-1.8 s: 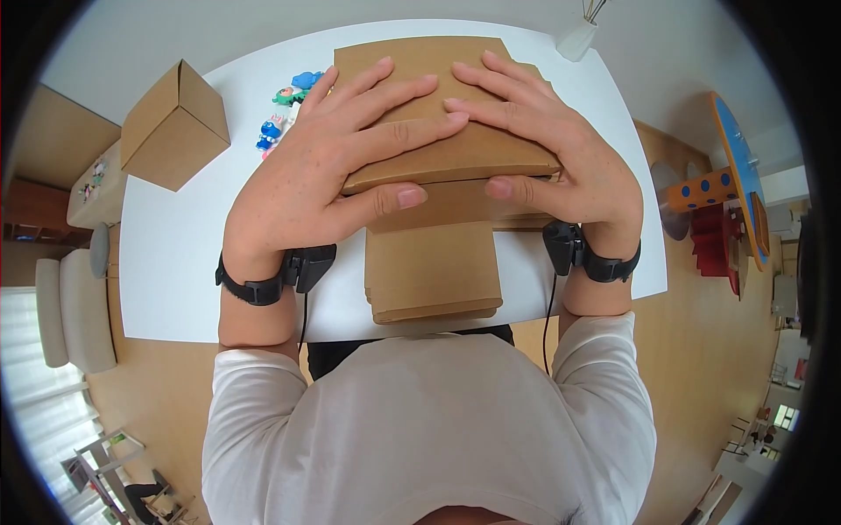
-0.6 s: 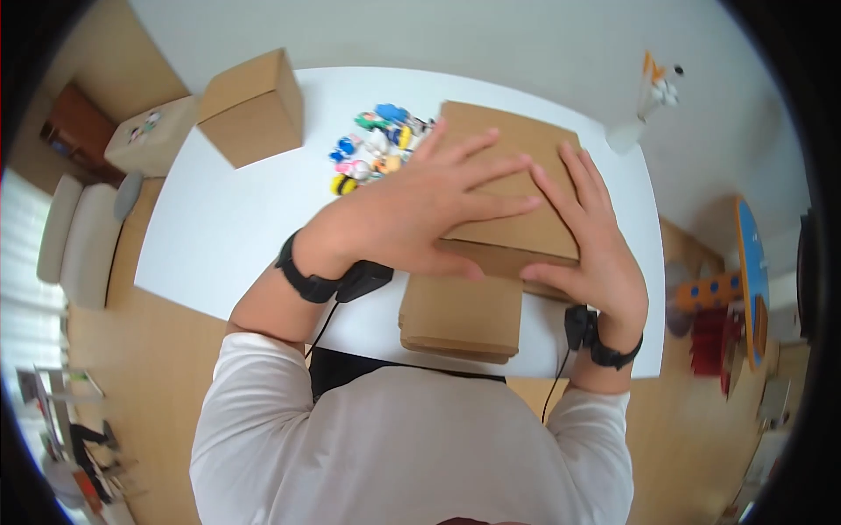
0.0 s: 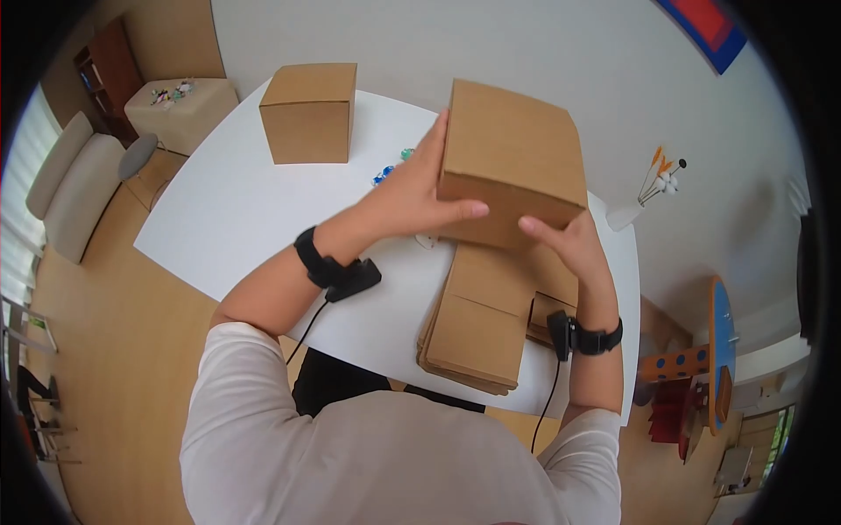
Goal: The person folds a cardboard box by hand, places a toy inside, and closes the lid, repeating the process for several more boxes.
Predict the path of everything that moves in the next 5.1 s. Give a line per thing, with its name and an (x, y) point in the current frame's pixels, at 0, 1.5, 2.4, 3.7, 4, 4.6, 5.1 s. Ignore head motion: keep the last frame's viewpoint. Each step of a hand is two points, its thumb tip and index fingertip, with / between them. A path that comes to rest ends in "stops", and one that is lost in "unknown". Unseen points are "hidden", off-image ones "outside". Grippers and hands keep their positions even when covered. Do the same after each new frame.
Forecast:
brown cardboard box: (510, 164) (330, 111) (426, 119) stops
brown cardboard box: (310, 113) (272, 111) (286, 105) stops
brown cardboard box: (493, 291) (493, 291) (493, 291) (576, 250) (604, 242) (604, 251) (617, 198)
left hand: (487, 220)/(449, 104) (284, 87)/(268, 73) (439, 193)/(440, 181) (516, 200)/(517, 192) (546, 208)/(526, 180) (525, 168)/(528, 166) (538, 222)/(550, 198)
right hand: (522, 222)/(540, 173) (347, 128)/(351, 86) (606, 270)/(606, 269) (602, 282)/(615, 261) (610, 270)/(614, 255) (617, 274)/(604, 253) (701, 260)/(697, 224)

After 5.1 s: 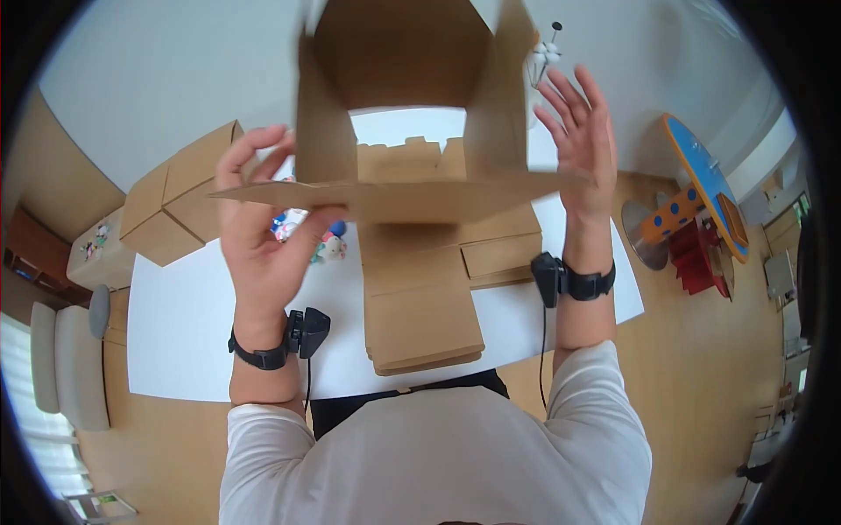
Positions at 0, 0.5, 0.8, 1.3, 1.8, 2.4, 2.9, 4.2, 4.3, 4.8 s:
brown cardboard box: (414, 118) (448, 169) (456, 169) (451, 179) (441, 182) (419, 197) (419, 203) (410, 231) (412, 234) (418, 238)
left hand: (338, 208)/(325, 181) (402, 239)/(347, 160) (444, 231)/(466, 164) (395, 151)/(402, 118) (352, 163)/(345, 75) (362, 228)/(392, 169) (389, 241)/(409, 196) (382, 225)/(367, 179) (383, 227)/(369, 181) (383, 228)/(373, 187)
right hand: (598, 110)/(575, 73) (528, 125)/(528, 73) (511, 133)/(518, 80) (517, 128)/(523, 82) (521, 126)/(515, 83) (486, 131)/(477, 91) (456, 144)/(458, 104) (432, 200)/(423, 165) (426, 211)/(416, 166) (406, 225)/(384, 166)

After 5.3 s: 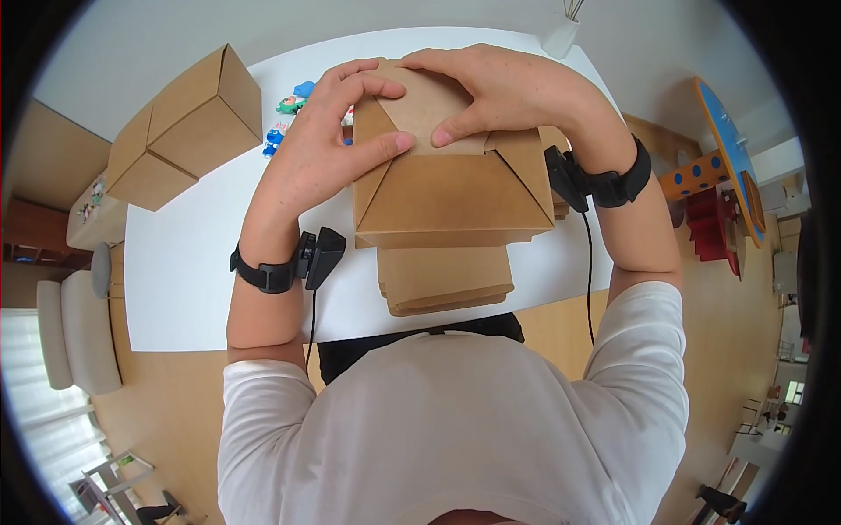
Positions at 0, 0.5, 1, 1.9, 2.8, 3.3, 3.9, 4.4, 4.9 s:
brown cardboard box: (451, 157) (446, 148) (453, 150) (469, 99) (470, 107) (465, 106) (466, 106) (485, 90) (475, 99)
white and pink toy figure: hidden (331, 173) (331, 173) hidden hidden (337, 170) (334, 145) (513, 120) (506, 137)
left hand: (408, 141)/(396, 95) (323, 83)/(334, 70) (357, 186)/(371, 188) (363, 140)/(359, 84) (404, 160)/(384, 70) (324, 176)/(324, 149) (343, 163)/(334, 128) (511, 141)/(500, 109) (378, 74)/(350, 20)
right hand: (437, 136)/(406, 72) (455, 71)/(444, 45) (546, 105)/(510, 90) (636, 92)/(582, 29) (557, 119)/(579, 65) (585, 117)/(577, 119) (582, 118)/(576, 122) (583, 119)/(577, 125) (581, 121)/(570, 126)

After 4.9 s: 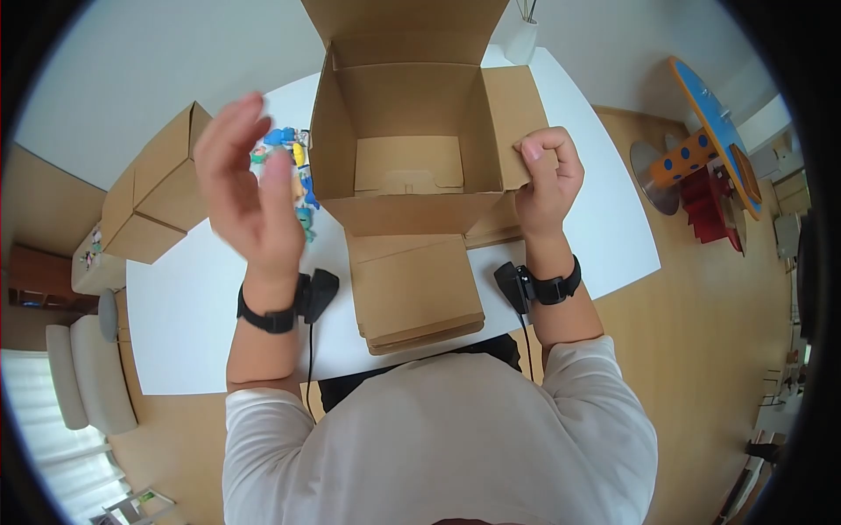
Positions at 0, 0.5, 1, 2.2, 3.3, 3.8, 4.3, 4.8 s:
brown cardboard box: (414, 138) (411, 139) (419, 149) (417, 170) (411, 174) stops
white and pink toy figure: (448, 174) (446, 191) (444, 205) hidden hidden hidden hidden hidden
left hand: (295, 148)/(260, 100) (313, 120)/(349, 94) (317, 129)/(362, 110) (344, 153)/(348, 117) (390, 241)/(393, 148) (390, 240)/(394, 153) (393, 244)/(401, 172) (400, 238)/(406, 171)
right hand: (528, 140)/(519, 146) (519, 125)/(487, 103) (510, 125)/(478, 92) (505, 142)/(480, 93) (467, 225)/(457, 150) (464, 221)/(456, 151) (464, 219)/(456, 152) (469, 216)/(458, 142)

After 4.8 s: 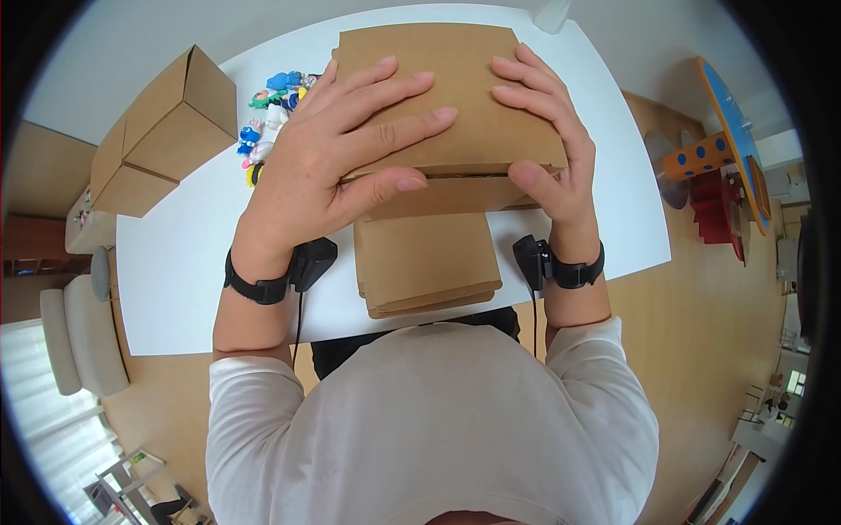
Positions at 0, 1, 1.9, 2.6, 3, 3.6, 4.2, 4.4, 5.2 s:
brown cardboard box: (444, 118) (446, 110) (162, 280) (131, 254) (127, 228) stops
brown cardboard box: (426, 255) (426, 255) (426, 255) (426, 255) (426, 255) (447, 135) (450, 87) (494, 59) (468, 67)
left hand: (423, 189)/(435, 113) (415, 205)/(369, 64) (126, 331)/(108, 325) (143, 256)/(109, 250) (188, 208)/(158, 178) (368, 115)/(347, 120) (363, 63)/(356, 45) (389, 73)/(372, 49) (253, 43)/(267, 35)
right hand: (507, 173)/(497, 89) (566, 149)/(528, 107) (226, 325)/(177, 254) (487, 88)/(477, 76) (603, 82)/(595, 75) (545, 89)/(540, 84) (544, 99)/(548, 57) (566, 97)/(558, 77) (569, 97)/(542, 76)

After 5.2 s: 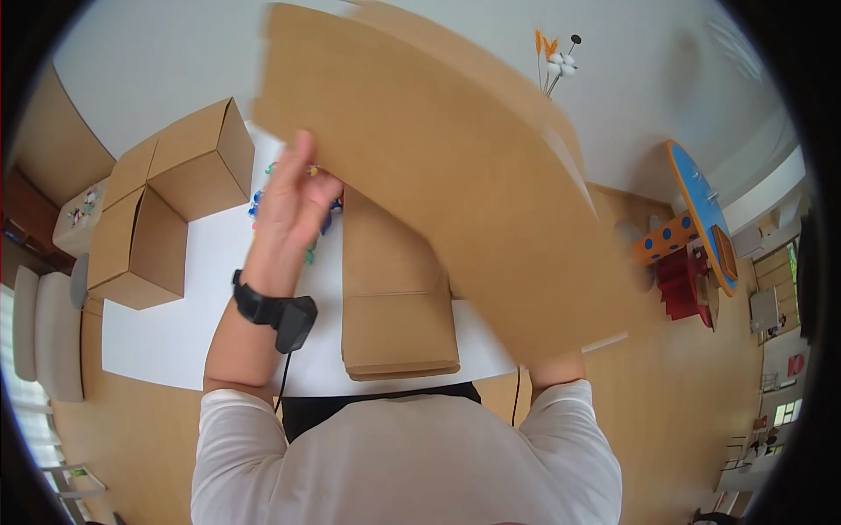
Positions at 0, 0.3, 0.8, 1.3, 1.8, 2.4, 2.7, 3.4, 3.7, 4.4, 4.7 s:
brown cardboard box: (453, 177) (272, 56) (440, 159) (429, 209) (397, 200) (405, 199) (406, 199) (406, 208) (404, 215) (405, 235) (416, 239)
left hand: (302, 131)/(311, 125) (195, 155)/(184, 137) (341, 259)/(323, 242) (368, 318)/(257, 188) (323, 212)/(310, 163) (305, 196)/(299, 100) (343, 203)/(325, 105) (379, 244)/(397, 199) (368, 235)/(382, 166) (387, 312)/(365, 180) (392, 309)/(372, 184)
right hand: (533, 201)/(513, 183) (593, 180)/(574, 160) (521, 139)/(552, 79) (587, 234)/(571, 110) (554, 161)/(506, 105) (513, 155)/(500, 103) (472, 158)/(483, 108) (452, 164)/(454, 128) (444, 177)/(434, 145) (432, 195)/(425, 167) (393, 211)/(390, 172)

